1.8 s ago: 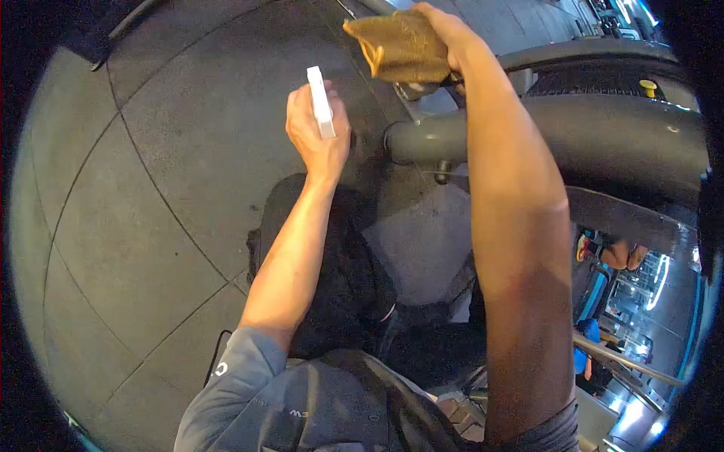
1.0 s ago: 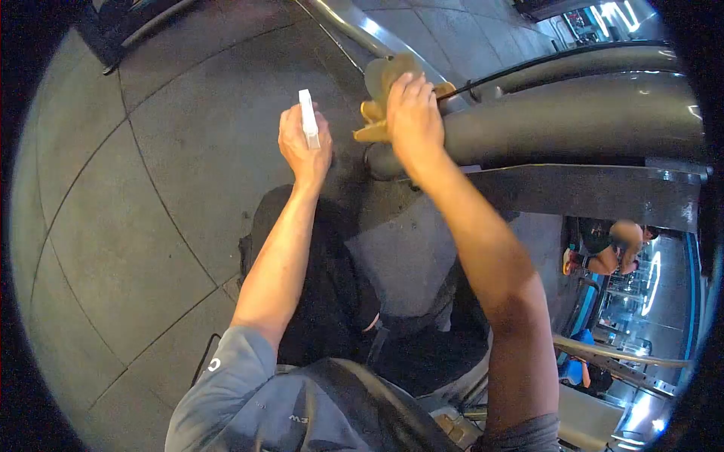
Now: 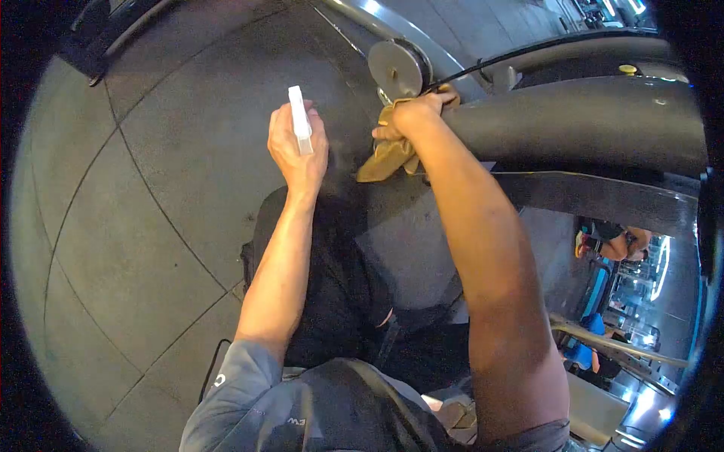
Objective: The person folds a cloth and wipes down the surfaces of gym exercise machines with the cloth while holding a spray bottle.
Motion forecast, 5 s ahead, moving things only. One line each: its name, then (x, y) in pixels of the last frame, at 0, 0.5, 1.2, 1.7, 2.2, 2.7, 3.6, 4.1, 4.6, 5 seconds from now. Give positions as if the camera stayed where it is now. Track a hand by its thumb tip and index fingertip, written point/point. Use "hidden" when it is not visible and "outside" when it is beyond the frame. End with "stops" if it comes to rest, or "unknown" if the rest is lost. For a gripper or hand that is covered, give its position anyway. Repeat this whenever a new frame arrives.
yellow-brown cloth: (394, 149) (398, 149) (401, 157) (412, 294) (487, 310) (583, 322) (544, 329) (523, 347) (537, 314) (541, 328)
clear spray bottle with white trigger: (301, 127) (276, 131) (314, 136) (342, 169) (558, 358) stops
left hand: (310, 114)/(307, 106) (310, 114)/(305, 105) (331, 109)/(324, 104) (346, 136)/(296, 108) (490, 264)/(486, 251) (579, 323)/(586, 301) (566, 313)/(570, 306) (552, 336)/(554, 337) (566, 278)/(573, 279) (585, 287)/(593, 285)
right hand: (377, 135)/(404, 112) (382, 141)/(405, 110) (402, 141)/(410, 121) (433, 289)/(444, 254) (496, 359)/(508, 296) (597, 329)/(602, 303) (503, 361)/(511, 350) (510, 341)/(515, 333) (533, 315)/(543, 310) (541, 319)/(553, 312)

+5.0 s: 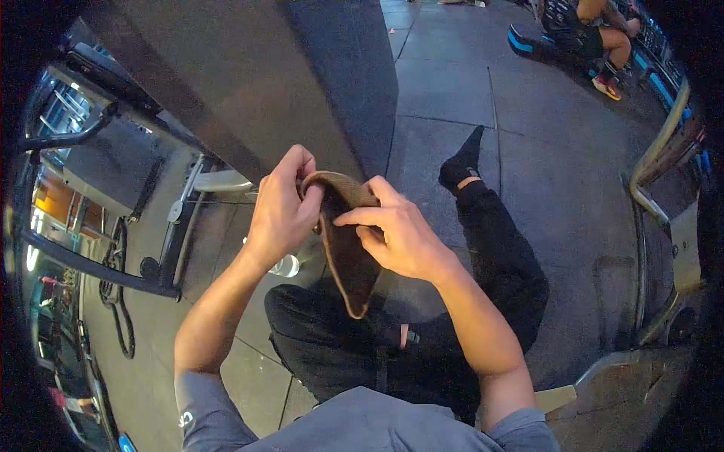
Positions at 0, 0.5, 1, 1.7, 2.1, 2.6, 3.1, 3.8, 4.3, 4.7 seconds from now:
yellow-brown cloth: (348, 243) (353, 229) (366, 191) (382, 235) (359, 227) (375, 240) (397, 190) (387, 223) (402, 247) (409, 254)
left hand: (312, 180)/(305, 174) (333, 188)/(332, 182) (346, 179)/(337, 170) (347, 208)/(355, 195) (306, 211)/(323, 202) (320, 208)/(331, 201) (338, 220)/(361, 204) (359, 226)/(354, 201) (351, 235)/(361, 212) (375, 250)/(379, 247)
right hand: (365, 233)/(344, 221) (343, 255)/(376, 239) (360, 220)/(371, 213) (391, 235)/(388, 224) (415, 246)/(412, 238) (412, 247)/(429, 237) (459, 160)/(453, 119) (435, 225)/(427, 208) (445, 244)/(447, 224) (446, 218)/(436, 224)

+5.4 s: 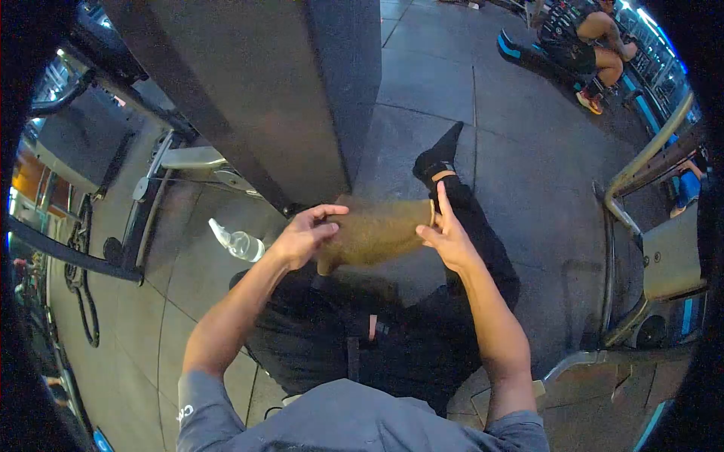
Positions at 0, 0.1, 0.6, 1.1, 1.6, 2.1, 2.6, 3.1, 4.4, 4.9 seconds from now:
yellow-brown cloth: (376, 233) (379, 234) (373, 247) (353, 237) (386, 236) (359, 18) (285, 139) (142, 3) hidden hidden
left hand: (338, 230)/(347, 211) (340, 228)/(348, 215) (331, 241)/(333, 225) (355, 225)/(351, 206) (319, 274)/(311, 249) (241, 247)/(213, 226) (235, 230)/(227, 221) (233, 228)/(226, 225) (250, 231)/(233, 220) (249, 231)/(235, 220)
right hand: (417, 229)/(437, 186) (419, 222)/(431, 188) (400, 261)/(404, 238) (404, 221)/(409, 209) (443, 223)/(395, 206) (355, 51)/(392, 8) (251, 184)/(245, 151) (118, 79)/(113, 22) unknown

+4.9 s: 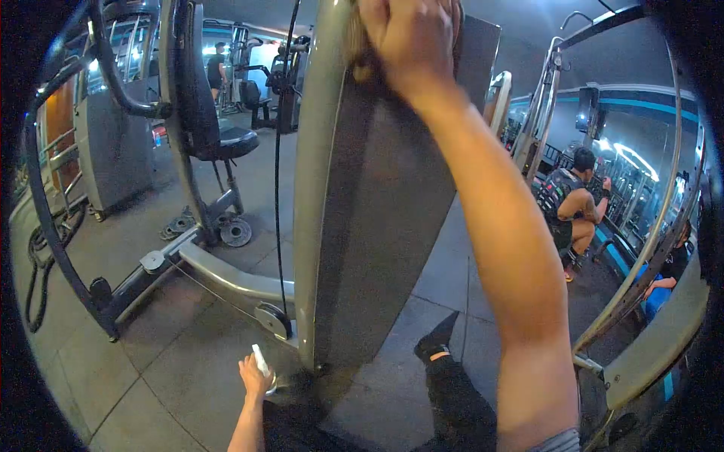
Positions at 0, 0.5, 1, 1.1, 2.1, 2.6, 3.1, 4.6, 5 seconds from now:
yellow-brown cloth: (398, 36) (352, 64) (406, 90) outside outside outside hidden (323, 374) (322, 375)
right hand: outside (305, 108)/(312, 68) (400, 101)/(405, 69) outside unknown

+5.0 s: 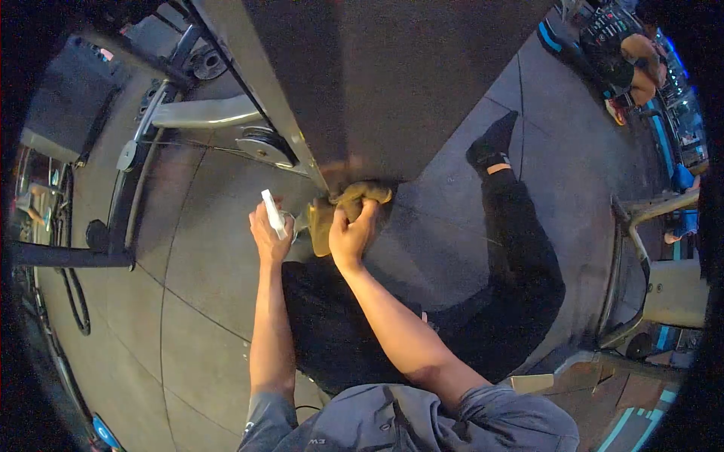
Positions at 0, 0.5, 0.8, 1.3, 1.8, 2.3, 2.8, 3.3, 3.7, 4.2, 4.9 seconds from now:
yellow-brown cloth: (348, 212) (372, 254) (348, 206) (341, 212) (342, 217) (345, 216) (343, 214) (379, 215) (355, 213) (332, 241) (340, 243)
clear spray bottle with white trigger: (278, 220) (273, 220) (274, 218) (278, 219) (275, 220) (273, 221) (278, 218) (275, 220) (276, 217) (273, 217) (264, 215)
left hand: (285, 217)/(277, 200) (280, 219)/(273, 202) (283, 217)/(273, 200) (286, 218)/(277, 201) (282, 216)/(274, 200) (280, 217)/(272, 204) (284, 216)/(278, 199) (283, 215)/(276, 200) (286, 216)/(277, 200) (283, 210)/(266, 197) (271, 205)/(257, 206)
right hand: (341, 207)/(360, 192) (388, 236)/(384, 230) (344, 198)/(367, 192) (336, 201)/(362, 194) (350, 195)/(374, 188) (338, 204)/(366, 193) (339, 202)/(366, 192) (397, 201)/(384, 195) (335, 216)/(360, 193) (337, 239)/(345, 229) (360, 233)/(345, 231)

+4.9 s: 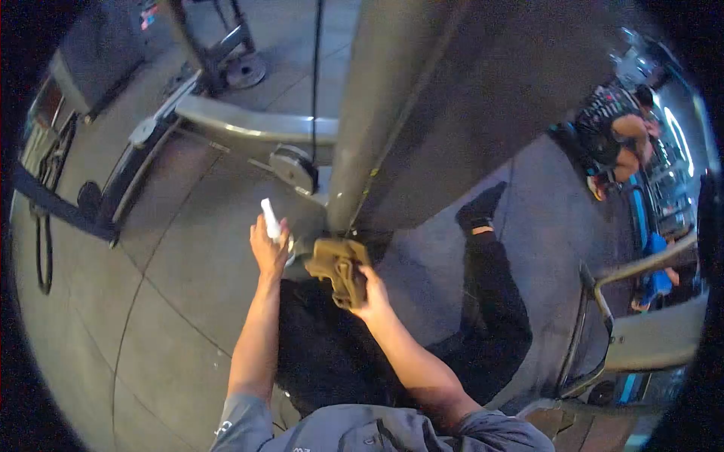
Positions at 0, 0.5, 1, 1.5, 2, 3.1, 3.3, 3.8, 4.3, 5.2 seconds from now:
yellow-brown cloth: (339, 269) (518, 322) (583, 226) (603, 74) (594, 64) (612, 89) (591, 76) hidden hidden hidden
clear spray bottle with white trigger: (276, 228) (276, 254) (387, 320) (691, 187) (671, 108) (563, 230) (563, 249) (539, 248) (556, 242) (575, 250)
left hand: (285, 221)/(271, 219) (275, 230)/(263, 218) (394, 322)/(354, 273) (698, 215)/(679, 170) unknown
right hand: (360, 264)/(345, 260) (545, 322)/(528, 308) (600, 216)/(588, 209) (618, 78)/(610, 68) (606, 77)/(594, 62) (609, 118)/(615, 88) (583, 129)/(601, 73) unknown

